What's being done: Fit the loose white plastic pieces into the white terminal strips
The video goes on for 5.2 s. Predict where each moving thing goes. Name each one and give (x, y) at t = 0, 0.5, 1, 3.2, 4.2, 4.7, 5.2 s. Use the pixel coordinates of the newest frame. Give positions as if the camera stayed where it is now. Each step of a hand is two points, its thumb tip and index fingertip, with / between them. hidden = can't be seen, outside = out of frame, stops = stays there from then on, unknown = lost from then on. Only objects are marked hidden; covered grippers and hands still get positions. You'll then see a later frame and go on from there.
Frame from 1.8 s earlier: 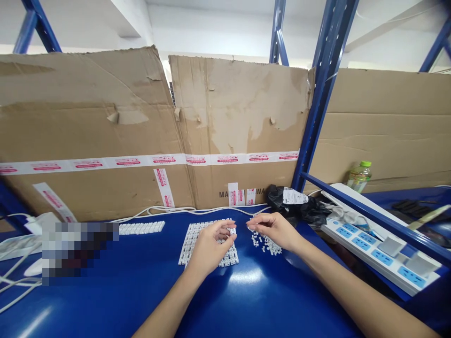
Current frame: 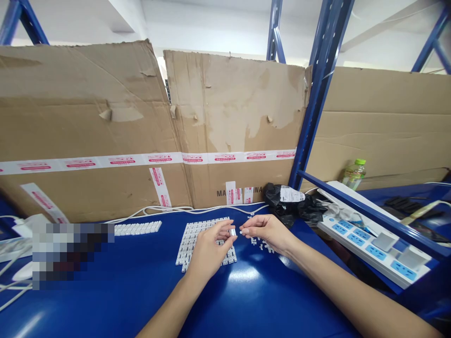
white terminal block: (233, 232) (234, 236) (235, 237) (208, 318) stops
white terminal block: (187, 269) (187, 269) (187, 269) (187, 269) (230, 233) (232, 241) (227, 240)
left hand: (234, 236)/(234, 222) (237, 240)/(236, 225) (237, 243)/(237, 228) (189, 289)/(197, 271) (231, 238)/(232, 219) (233, 245)/(231, 225) (228, 240)/(233, 238)
right hand: (243, 232)/(242, 227) (242, 236)/(240, 236) (243, 237)/(238, 236) (252, 252)/(244, 258) (240, 233)/(240, 228) (236, 241)/(238, 235) (246, 259)/(247, 252)

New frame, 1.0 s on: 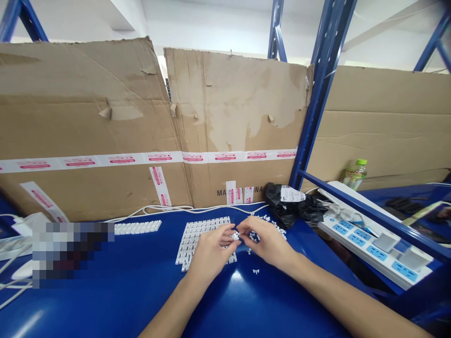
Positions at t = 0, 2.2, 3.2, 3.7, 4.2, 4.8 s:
white terminal block: (235, 237) (208, 318) stops
white terminal block: (185, 268) (185, 268) (230, 233) (232, 241) (227, 239) (227, 238)
left hand: (237, 242)/(237, 227) (189, 289)/(197, 270) (231, 237)/(232, 219) (233, 245)/(231, 225) (228, 240)/(233, 238) (228, 242)/(228, 229)
right hand: (244, 236)/(238, 235) (252, 251)/(244, 258) (241, 233)/(241, 227) (237, 241)/(238, 234) (246, 259)/(247, 252) (251, 271)/(243, 272)

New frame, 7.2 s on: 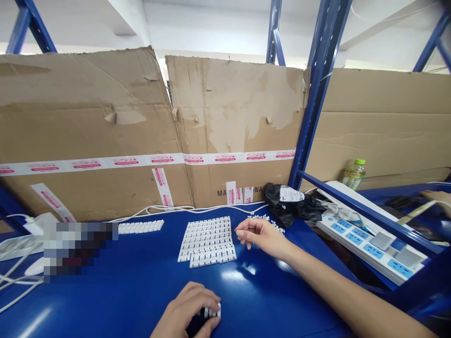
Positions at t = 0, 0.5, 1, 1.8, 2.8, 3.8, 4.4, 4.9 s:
white terminal block: (193, 264) (194, 263) (188, 273) (229, 232) (227, 231) (232, 238) (233, 241) (233, 246)
left hand: (218, 317)/(223, 319) (194, 278)/(200, 263) (188, 275)/(194, 267) (232, 237)/(230, 227) (229, 235)/(232, 228) (237, 244)/(235, 229) (236, 246)/(237, 237) (236, 246)/(240, 246)
right hand: (237, 234)/(237, 235) (254, 231)/(242, 229) unknown

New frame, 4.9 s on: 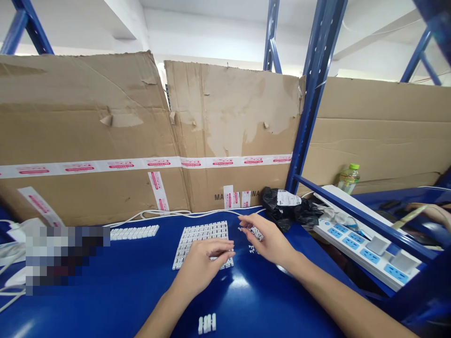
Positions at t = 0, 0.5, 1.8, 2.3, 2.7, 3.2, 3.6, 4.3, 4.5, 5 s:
white terminal block: (230, 253) (222, 317) (218, 322) stops
white terminal block: (195, 271) (195, 271) (195, 271) (190, 283) (200, 262) (226, 237) (230, 246) (227, 242) stops
left hand: (233, 253)/(238, 252) (220, 322)/(228, 308) unknown
right hand: (246, 231)/(237, 221) (246, 236)/(239, 230) (249, 238)/(243, 236) (255, 250)/(245, 250) (253, 250)/(244, 254) (238, 238)/(238, 233) (233, 247)/(235, 241) (237, 238)/(235, 235) (235, 242)/(234, 242) (235, 243)/(233, 247)

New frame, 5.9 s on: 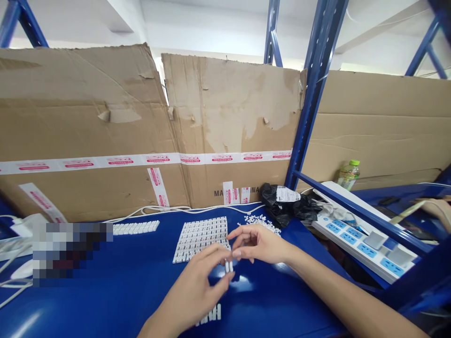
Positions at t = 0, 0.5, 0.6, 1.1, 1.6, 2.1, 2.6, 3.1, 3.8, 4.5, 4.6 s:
white terminal block: (229, 267) (225, 309) (224, 309) stops
white terminal block: (201, 264) (201, 264) (201, 264) (201, 263) (199, 272) (219, 224) (224, 230) (227, 232) stops
left hand: (231, 273)/(242, 261) (225, 317)/(237, 295) (224, 319)/(234, 300) (197, 281)/(204, 263) (197, 273)/(208, 267) (223, 224)/(227, 219) (226, 235)/(225, 224) (228, 237)/(227, 230) stops
right hand: (234, 254)/(227, 241) (234, 241)/(231, 238) (235, 239)/(233, 237) (251, 228)/(239, 219) (255, 235)/(249, 240) (251, 228)/(242, 229) (235, 229)/(232, 229) (234, 233)/(229, 236) stops

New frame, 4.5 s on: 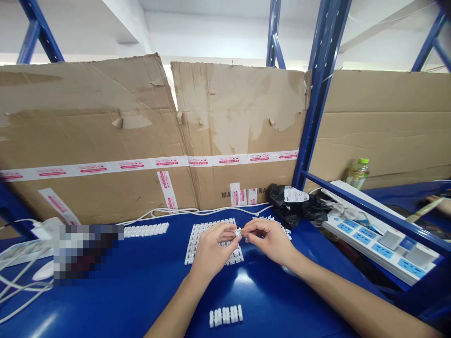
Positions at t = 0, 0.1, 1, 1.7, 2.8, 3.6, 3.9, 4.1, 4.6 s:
white terminal block: (238, 233) (238, 233) (240, 237) (241, 238) (248, 314) (244, 312) stops
white terminal block: (219, 264) (219, 264) (219, 264) (219, 264) (219, 264) (218, 268) (217, 270) (217, 274) (237, 224)
left hand: (240, 238)/(238, 232) (239, 239)/(239, 232) (239, 240)/(243, 229) (240, 242)/(242, 228) (242, 323)/(261, 311) (209, 282)/(222, 270) (210, 278)/(222, 274) (214, 275)/(227, 266) (238, 225)/(240, 220)
right hand: (244, 234)/(241, 237) (244, 235)/(241, 238) (245, 237)/(242, 216) (245, 236)/(242, 218) (245, 235)/(242, 234) (262, 233)/(248, 221) (263, 231)/(252, 229) (260, 232)/(255, 236) (257, 228)/(249, 228)

